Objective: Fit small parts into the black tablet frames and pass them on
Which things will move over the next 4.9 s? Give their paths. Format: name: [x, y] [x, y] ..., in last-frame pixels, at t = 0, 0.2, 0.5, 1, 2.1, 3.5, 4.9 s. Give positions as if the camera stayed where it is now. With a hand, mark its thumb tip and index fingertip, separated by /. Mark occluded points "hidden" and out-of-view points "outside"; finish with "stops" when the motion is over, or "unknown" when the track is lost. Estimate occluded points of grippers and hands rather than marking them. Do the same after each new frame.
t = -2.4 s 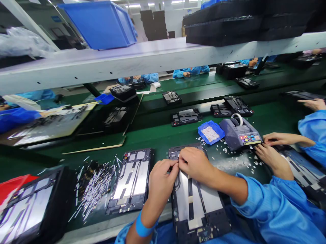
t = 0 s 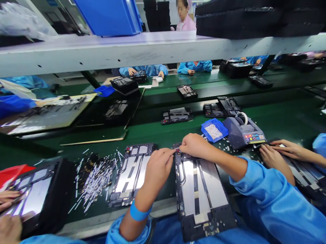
black tablet frame with silver panels: [201, 191] [201, 192] [201, 191] [200, 188] [208, 190] [201, 187] [201, 192]
left hand: [171, 156]/[176, 151] [171, 156]/[178, 150] [169, 158]/[178, 152] [174, 148]/[176, 145] [202, 151]/[199, 145] [175, 152]/[176, 156] [179, 149]/[179, 152]
right hand: [183, 148]/[184, 152] [182, 148]/[183, 152] [184, 151]/[182, 152] [197, 145]/[189, 143] [224, 148]/[221, 151] [189, 150]/[183, 150] [189, 151]/[185, 151]

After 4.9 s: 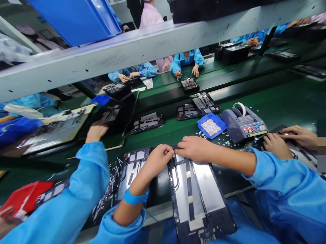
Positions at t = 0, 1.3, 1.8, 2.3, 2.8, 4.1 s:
black tablet frame with silver panels: [198, 195] [198, 195] [197, 194] [196, 193] [171, 211] [117, 180]
black tablet frame with silver panels: [147, 122] [147, 122] [147, 122] [147, 122] [147, 122] [108, 123]
left hand: [172, 152]/[173, 156] [172, 152]/[171, 149] [173, 153]/[171, 149] [169, 158]/[166, 149] [138, 202]/[146, 178] [109, 192]/[120, 167]
right hand: [183, 154]/[179, 154] [183, 154]/[180, 154] [183, 153]/[182, 154] [190, 146]/[185, 145] [181, 184]/[171, 166] [133, 134]/[139, 136]

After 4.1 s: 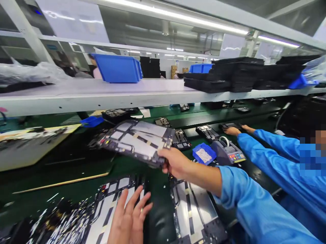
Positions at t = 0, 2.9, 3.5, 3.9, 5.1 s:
black tablet frame with silver panels: [137, 141] [187, 200] stops
black tablet frame with silver panels: [180, 139] [165, 140] [149, 151] [151, 149] [172, 161]
right hand: [153, 152]/[156, 154] [170, 140]/[170, 142] [155, 143]/[157, 144] [162, 144]/[161, 142] [198, 163]/[194, 157]

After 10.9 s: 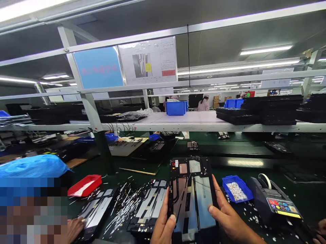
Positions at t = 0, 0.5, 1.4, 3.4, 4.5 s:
black tablet frame with silver panels: [192, 199] [214, 228] stops
black tablet frame with silver panels: hidden [194, 164] [194, 164] [187, 162] [209, 179]
left hand: [171, 210]/[168, 189] [138, 206]/[138, 194] [141, 201]/[142, 192] [185, 168]/[182, 168] [196, 193]/[189, 181]
right hand: [210, 203]/[210, 176] [231, 197]/[229, 179] [234, 204]/[230, 189] [194, 173]/[192, 168] [233, 208]/[233, 195]

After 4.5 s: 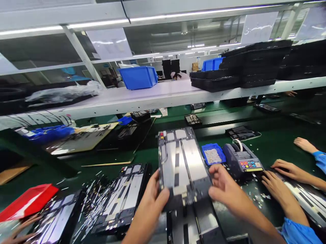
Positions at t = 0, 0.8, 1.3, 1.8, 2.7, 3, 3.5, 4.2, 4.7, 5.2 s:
black tablet frame with silver panels: [196, 224] [196, 224] [196, 224] [196, 224] [196, 224] [196, 224] [191, 194] [198, 198] [200, 192] [197, 189]
black tablet frame with silver panels: [182, 166] [194, 207] [194, 204] [158, 195] [119, 192] [119, 192] [119, 192] [119, 192] hidden hidden
right hand: [208, 191]/[209, 176] [223, 205]/[211, 185] [217, 211]/[215, 182] [165, 183]/[159, 172] unknown

